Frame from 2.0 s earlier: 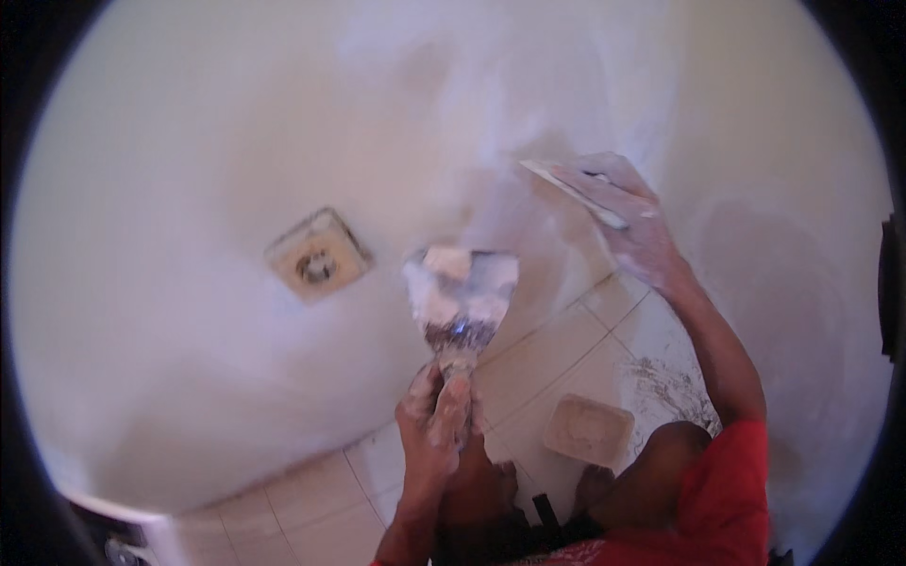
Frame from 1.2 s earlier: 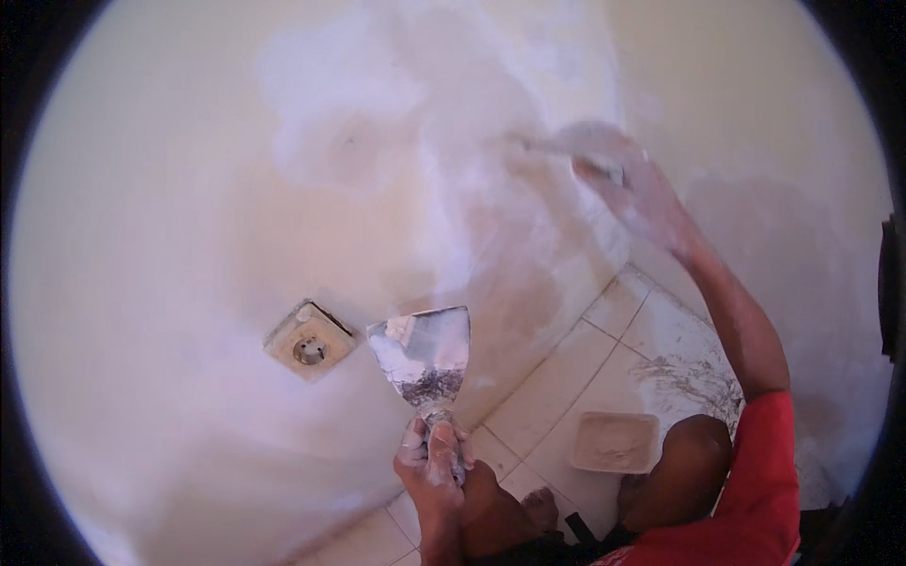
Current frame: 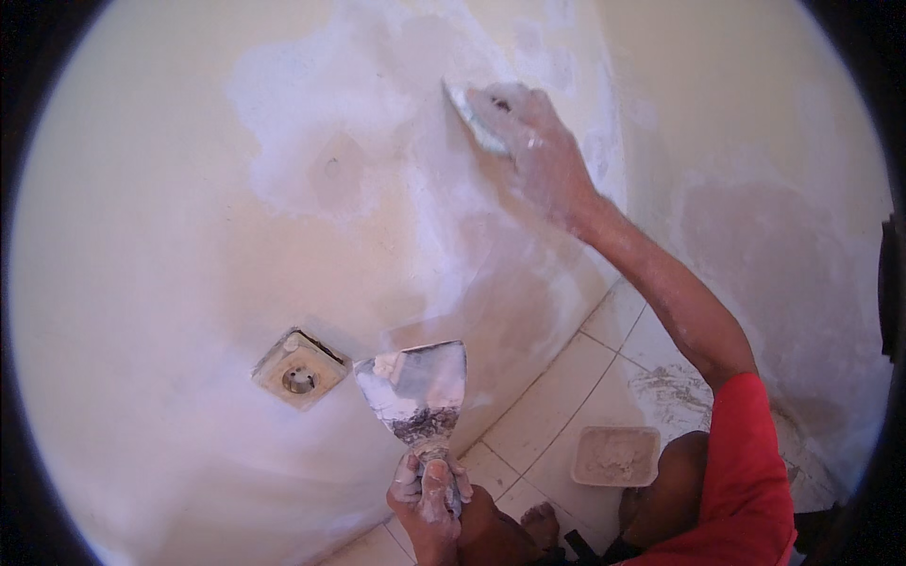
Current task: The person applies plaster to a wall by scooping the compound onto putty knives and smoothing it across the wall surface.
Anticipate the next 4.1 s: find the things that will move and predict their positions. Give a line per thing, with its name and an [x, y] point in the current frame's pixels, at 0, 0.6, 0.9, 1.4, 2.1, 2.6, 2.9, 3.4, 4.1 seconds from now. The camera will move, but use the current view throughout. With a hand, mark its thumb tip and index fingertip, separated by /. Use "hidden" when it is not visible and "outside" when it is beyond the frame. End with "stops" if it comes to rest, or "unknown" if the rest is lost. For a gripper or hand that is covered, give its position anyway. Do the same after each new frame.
flat rectangular metal scraper: [477, 117] [485, 90] [502, 185] [458, 196] [533, 114] [528, 229] [491, 202] [498, 219] [508, 271]
right hand: [497, 153]/[476, 98] [500, 127]/[484, 65] [520, 204]/[504, 151] [481, 223]/[455, 170] [535, 152]/[514, 97] [557, 250]/[528, 212] [524, 219]/[495, 180] [533, 233]/[496, 197] [531, 275]/[500, 250]

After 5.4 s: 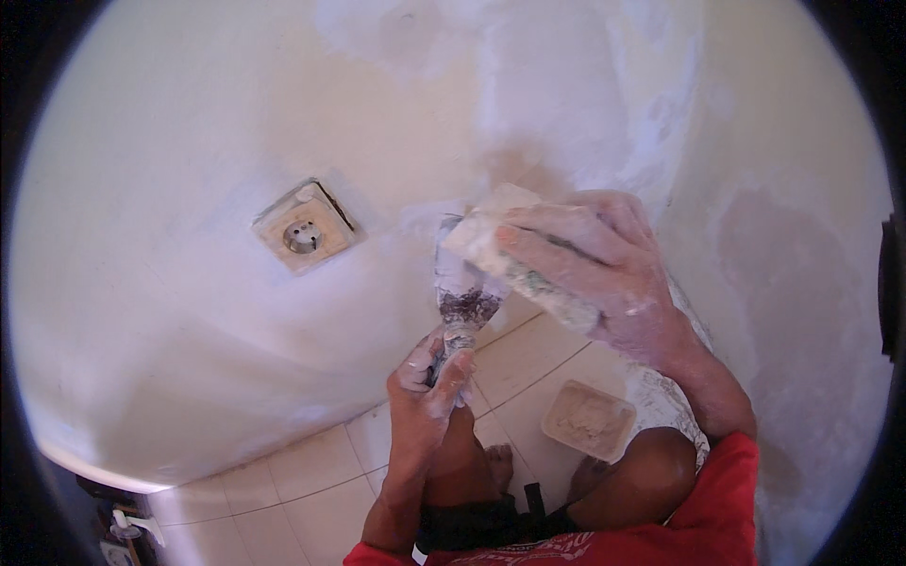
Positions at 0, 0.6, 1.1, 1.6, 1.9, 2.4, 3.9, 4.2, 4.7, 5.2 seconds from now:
wide metal putty knife with handle: [466, 297] [447, 295] [444, 301] [449, 301] [445, 304] [452, 304] [441, 308] [444, 310] [446, 313] [457, 304]
flat rectangular metal scraper: [521, 259] [641, 60] [597, 102] [601, 7] [554, 85] [618, 7] [634, 6] [581, 134] [642, 197] [672, 203]
left hand: [460, 351]/[458, 336] [451, 352]/[453, 341] [447, 358]/[448, 352] [453, 354]/[456, 352] [448, 359]/[449, 358] [454, 358]/[453, 358] [445, 362]/[444, 364] [444, 366]/[442, 366] [446, 361]/[446, 364] [453, 355]/[451, 359]
right hand: [544, 290]/[511, 238] [660, 84]/[648, 55] [615, 126]/[614, 82] [614, 39]/outside [569, 118]/[563, 64] [621, 31]/outside [649, 31]/[644, 3] [593, 147]/[586, 106] [665, 195]/[656, 181] [684, 249]/[690, 195]

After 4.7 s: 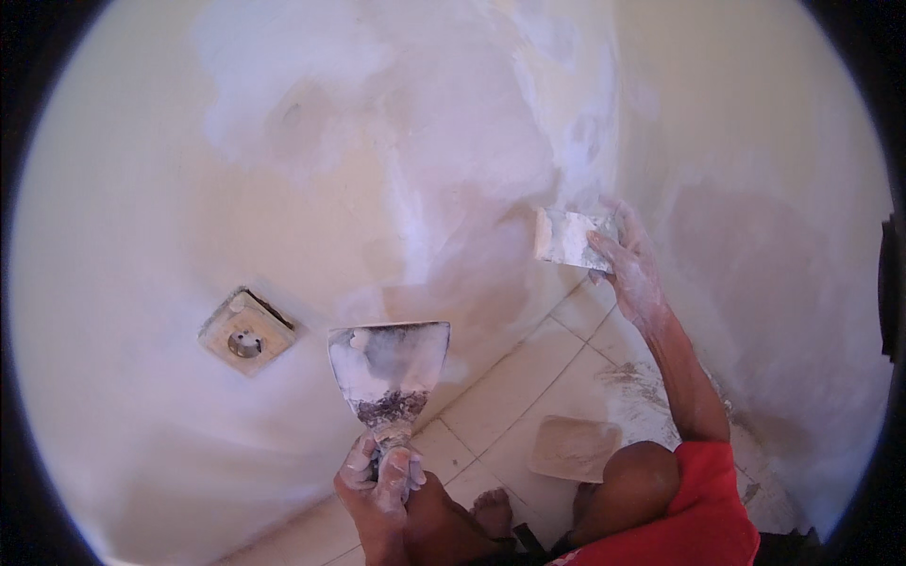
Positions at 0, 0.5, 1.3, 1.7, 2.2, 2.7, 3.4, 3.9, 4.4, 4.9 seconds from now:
wide metal putty knife with handle: [389, 398] [398, 387] [391, 393] [389, 389] [379, 395] [389, 390] [383, 391] [393, 389] [389, 390] [393, 380]
flat rectangular metal scraper: [576, 239] [605, 244] [522, 183] [535, 141] [562, 139] [496, 224] [552, 146] [580, 179] [536, 142] [638, 205]
left hand: [395, 444]/[400, 442] [400, 438]/[404, 436] [398, 442]/[402, 439] [395, 439]/[397, 432] [390, 444]/[387, 434] [395, 439]/[395, 432] [393, 439]/[391, 427] [396, 438]/[398, 431] [395, 439]/[397, 433] [396, 430]/[392, 415]
right hand: [600, 234]/[590, 219] [624, 289]/[622, 232] [540, 194]/[543, 176] [544, 151]/[572, 147] [569, 146]/[587, 144] [511, 232]/[521, 216] [561, 151]/[567, 139] [591, 183]/[594, 169] [546, 151]/[556, 136] [657, 203]/[661, 189]

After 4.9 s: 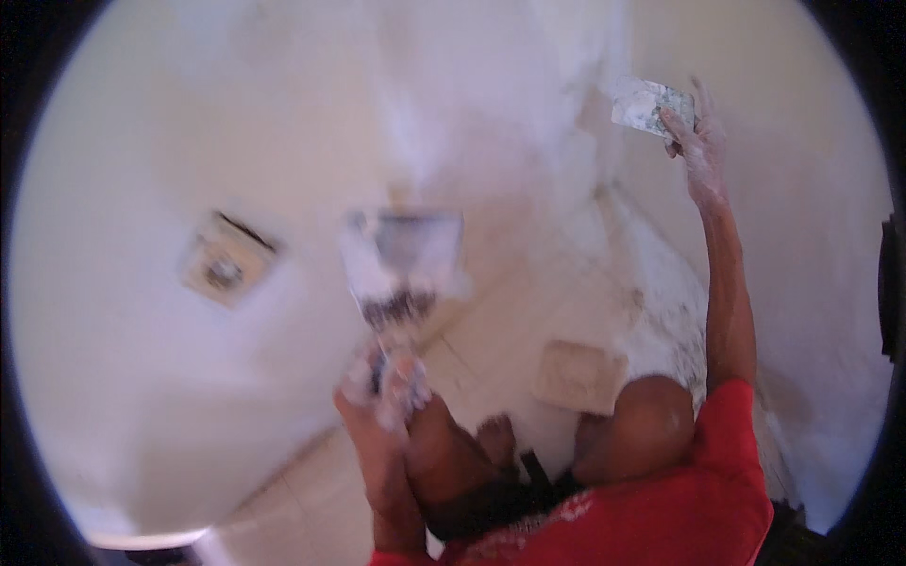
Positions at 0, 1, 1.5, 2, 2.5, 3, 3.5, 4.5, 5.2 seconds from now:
wide metal putty knife with handle: [399, 294] [540, 331] [536, 331] [533, 333] [538, 338] [528, 321] [525, 311] [556, 314] [627, 252]
flat rectangular metal scraper: [653, 109] [583, 365] [585, 372] [605, 354] [593, 319] [647, 295] [594, 309] [613, 279] [649, 187]
left hand: [406, 351]/[401, 335] [542, 367]/[534, 348] [545, 364]/[539, 351] [523, 355]/[527, 356] [516, 357]/[524, 362] [512, 359]/[516, 347] [486, 355]/[493, 331] [528, 339]/[534, 334] [601, 301]/[607, 294]
right hand: [674, 108]/[677, 96] [589, 374]/[594, 370] [586, 372]/[592, 366] [621, 350]/[619, 343] [604, 313]/[610, 314] [652, 309]/[652, 300] [623, 316]/[614, 311] [634, 289]/[628, 268] [662, 256]/[661, 246]

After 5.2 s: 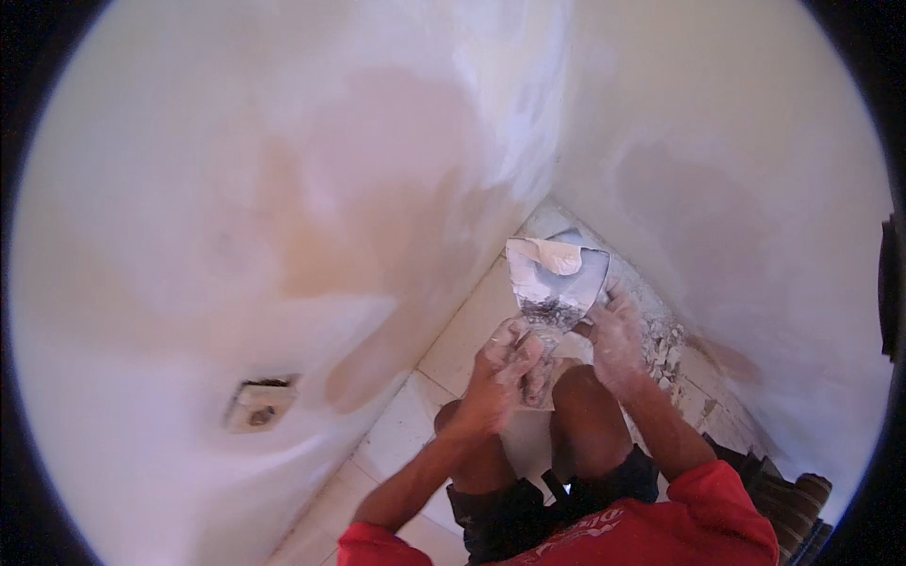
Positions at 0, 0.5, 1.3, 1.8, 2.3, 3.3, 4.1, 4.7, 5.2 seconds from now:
wide metal putty knife with handle: [552, 301] [531, 331] [471, 206] [456, 193] [419, 145] [368, 110] [438, 137] [386, 66] [406, 114]
flat rectangular metal scraper: [569, 238] [478, 324] [291, 481] [279, 469] [275, 463] [248, 477] [293, 485] [298, 479] [293, 473]
left hand: [535, 346]/[540, 335] [524, 381]/[530, 378] [265, 502]/[248, 479] [251, 487]/[238, 455] [245, 484]/[235, 449] [250, 477]/[245, 449] [261, 486]/[265, 474] [257, 476]/[271, 461] [252, 468]/[267, 456]
right hand: [583, 296]/[583, 285] [548, 387]/[533, 372] [481, 224]/[489, 246] [456, 212]/[455, 235] [407, 152]/[401, 173] [332, 140]/[340, 186] [446, 149]/[434, 170] [376, 70]/[358, 101] [384, 133]/[374, 173]

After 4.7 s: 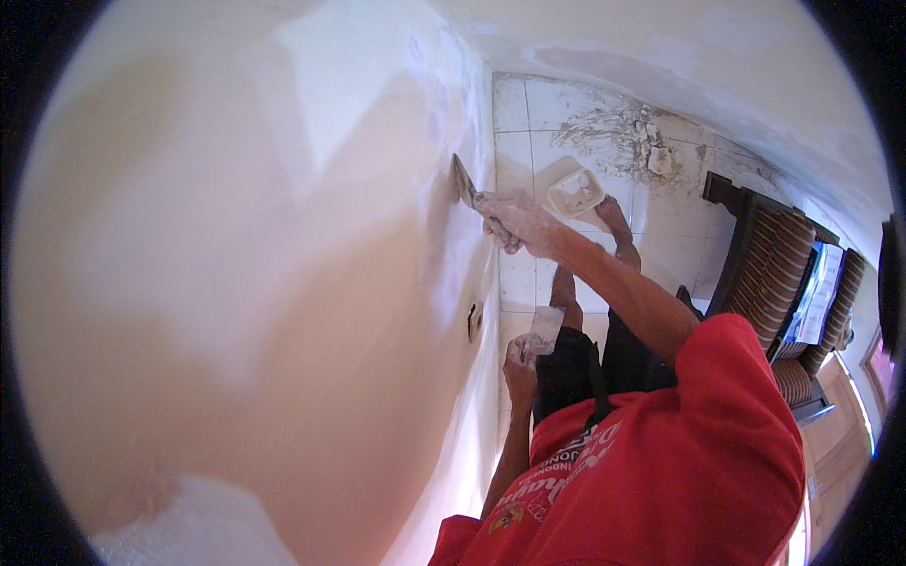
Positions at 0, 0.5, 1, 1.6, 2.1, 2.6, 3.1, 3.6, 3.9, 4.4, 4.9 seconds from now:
wide metal putty knife with handle: [471, 194] [502, 208] [492, 184] [471, 225] [589, 254] [630, 276] [654, 310] [704, 326] [697, 342] [708, 308] [694, 236]
flat rectangular metal scraper: [542, 333] [540, 332] [539, 339] [543, 333] [530, 315] [560, 328] [589, 362] [604, 351] [637, 363] [568, 349] [588, 365]
left hand: [531, 346]/[527, 337] [529, 345]/[527, 336] [527, 350]/[524, 345] [529, 347]/[527, 339] [510, 324]/[509, 314] [532, 345]/[530, 319] [559, 371]/[561, 345] [567, 395]/[553, 387] [606, 402]/[608, 413] [542, 382]/[527, 375] [554, 402]/[549, 384]
right hand: [479, 205]/[481, 219] [522, 236]/[512, 236] [499, 190]/[494, 197] [487, 247]/[476, 243] [627, 296]/[601, 276] [668, 291]/[656, 272] [685, 317]/[678, 288] [746, 340]/[730, 352] [729, 362]/[723, 376] [722, 344]/[709, 344] [724, 271]/[714, 243]

